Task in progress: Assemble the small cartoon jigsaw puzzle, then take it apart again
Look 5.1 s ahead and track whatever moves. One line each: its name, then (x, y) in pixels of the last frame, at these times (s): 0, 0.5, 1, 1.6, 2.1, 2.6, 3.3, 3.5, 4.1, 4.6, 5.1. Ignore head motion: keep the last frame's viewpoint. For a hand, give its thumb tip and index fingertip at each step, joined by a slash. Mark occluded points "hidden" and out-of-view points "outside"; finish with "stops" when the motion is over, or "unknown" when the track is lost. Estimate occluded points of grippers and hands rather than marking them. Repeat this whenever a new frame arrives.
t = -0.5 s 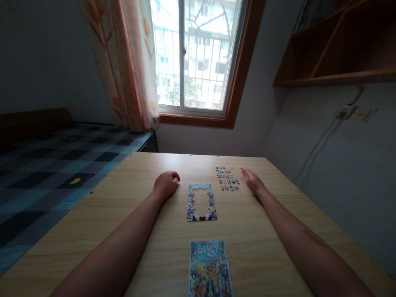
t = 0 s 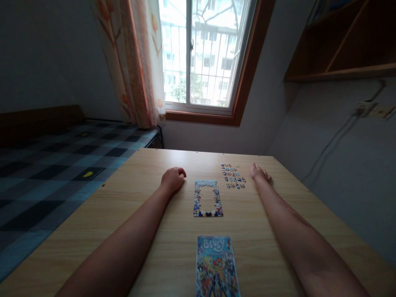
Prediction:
small jigsaw piece, light blue and orange: (231, 169) (231, 169) (231, 169) (231, 169) (232, 170) (222, 174) (205, 180) (201, 184) (201, 187) stops
left hand: (181, 176)/(185, 178) (183, 176)/(187, 178) (182, 176)/(186, 178) (182, 176)/(186, 178) (182, 176)/(186, 178) (181, 176)/(186, 178) (193, 178)/(194, 174) (197, 182)/(197, 173) (198, 186)/(197, 177) stops
right hand: (254, 164)/(252, 164) (256, 163)/(257, 160) (240, 163)/(240, 160) (234, 167)/(234, 167) (231, 170)/(232, 169) unknown

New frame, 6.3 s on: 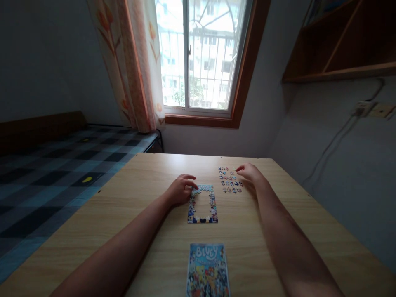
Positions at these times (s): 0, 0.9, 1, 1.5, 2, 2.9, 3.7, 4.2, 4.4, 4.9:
small jigsaw piece, pale blue: (235, 178) (236, 179) (236, 179) (222, 172) (204, 180) (202, 181) (204, 188) (203, 192) stops
left hand: (188, 188)/(197, 190) (184, 183)/(193, 176) (184, 182)/(193, 175) (189, 179)/(193, 177) (201, 184)/(202, 181) (203, 185)/(200, 182) (197, 183)/(194, 176) stops
right hand: (239, 175)/(237, 173) (237, 182)/(237, 181) (237, 182)/(238, 181) (222, 175)/(223, 173) (207, 184)/(203, 181) (204, 181)/(203, 180) (206, 189)/(203, 188) (206, 193)/(202, 192) (207, 194)/(202, 193) (214, 171)/(211, 172)

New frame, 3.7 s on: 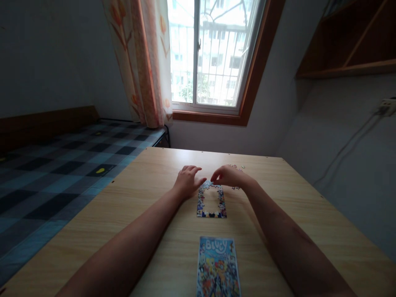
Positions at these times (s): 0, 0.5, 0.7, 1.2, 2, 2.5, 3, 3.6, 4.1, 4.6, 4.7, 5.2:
small jigsaw piece, blue multicolored: (236, 181) (236, 181) (236, 181) (236, 181) (236, 181) (236, 181) (236, 181) (224, 169) (218, 183) (218, 184) stops
left hand: (205, 178)/(202, 171) (204, 183)/(199, 170) (204, 183)/(200, 171) (203, 180)/(201, 172) (200, 185)/(210, 188) (196, 178)/(207, 172) (196, 178)/(207, 173) (204, 178)/(209, 176) (205, 179)/(205, 182) (209, 184)/(211, 182) (213, 187)/(214, 183) (215, 188)/(215, 186)
right hand: (214, 184)/(211, 183) (214, 188)/(210, 187) (215, 189)/(210, 188) (223, 167)/(219, 167) (242, 168)/(239, 166) (239, 180)/(237, 178) (237, 184)/(237, 182) (224, 170)/(222, 170) (222, 184)/(215, 181) (220, 186)/(218, 183) (219, 186)/(219, 182) (218, 188)/(219, 187)

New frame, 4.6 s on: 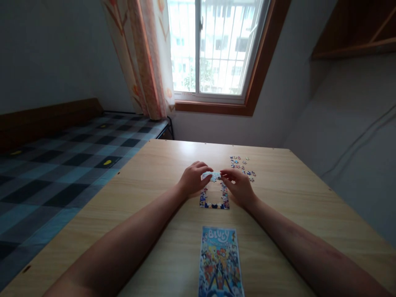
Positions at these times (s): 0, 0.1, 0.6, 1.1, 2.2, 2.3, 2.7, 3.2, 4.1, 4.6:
left hand: (211, 176)/(213, 174) (216, 179)/(217, 175) (217, 180)/(218, 178) (209, 174)/(212, 174) (203, 177)/(211, 180) (203, 177)/(211, 180) (203, 177)/(211, 180) (211, 181)/(217, 175) (200, 167)/(200, 163) (192, 166)/(186, 159)
right hand: (222, 178)/(220, 175) (222, 178)/(222, 174) (221, 180)/(222, 179) (222, 178)/(220, 179) (232, 176)/(223, 173) (232, 178)/(222, 176) (227, 180)/(219, 180) (269, 162)/(263, 157) (265, 171)/(259, 162) (261, 167)/(261, 162)

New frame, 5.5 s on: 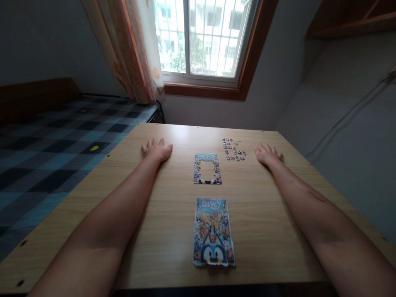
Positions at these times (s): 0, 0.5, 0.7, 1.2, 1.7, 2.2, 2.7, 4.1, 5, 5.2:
small jigsaw piece, dark blue: (229, 144) (229, 144) (229, 144) (229, 144) (229, 144) (229, 144) (226, 144) (229, 139) (205, 175) (205, 174)
left hand: (170, 144)/(160, 140) (150, 141)/(140, 138) (149, 142)/(139, 138) (142, 145)/(141, 144) (141, 145)/(140, 144) (140, 145)/(140, 145) (140, 145)/(140, 145) (139, 145)/(140, 145) (188, 155)/(184, 147) (197, 163)/(197, 150)
right hand: (256, 147)/(260, 144) (263, 147)/(267, 144) (262, 146)/(266, 144) (258, 141)/(259, 138) (247, 135)/(247, 131) (227, 142)/(227, 142) (225, 142)/(226, 144) (229, 138)/(230, 138) (206, 174)/(205, 174) (207, 174)/(204, 174)

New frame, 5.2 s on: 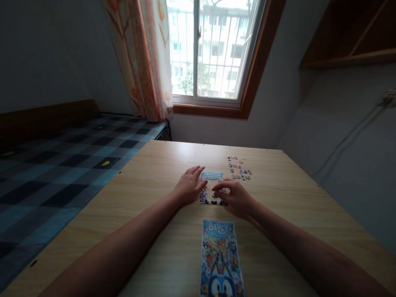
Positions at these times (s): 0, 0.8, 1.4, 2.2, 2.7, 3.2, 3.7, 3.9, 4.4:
left hand: (205, 181)/(205, 168) (211, 202)/(214, 177) (210, 202)/(213, 178) (211, 203)/(214, 178) (210, 202)/(214, 177) (210, 201)/(214, 177) (211, 202)/(214, 178) (212, 202)/(215, 178) (218, 199)/(219, 190)
right hand: (215, 193)/(213, 193) (216, 195)/(214, 196) (216, 196)/(213, 196) (224, 193)/(216, 198) (216, 197)/(214, 195) (214, 200)/(214, 197) (217, 199)/(218, 199) (219, 196)/(221, 197) (221, 190)/(220, 187)

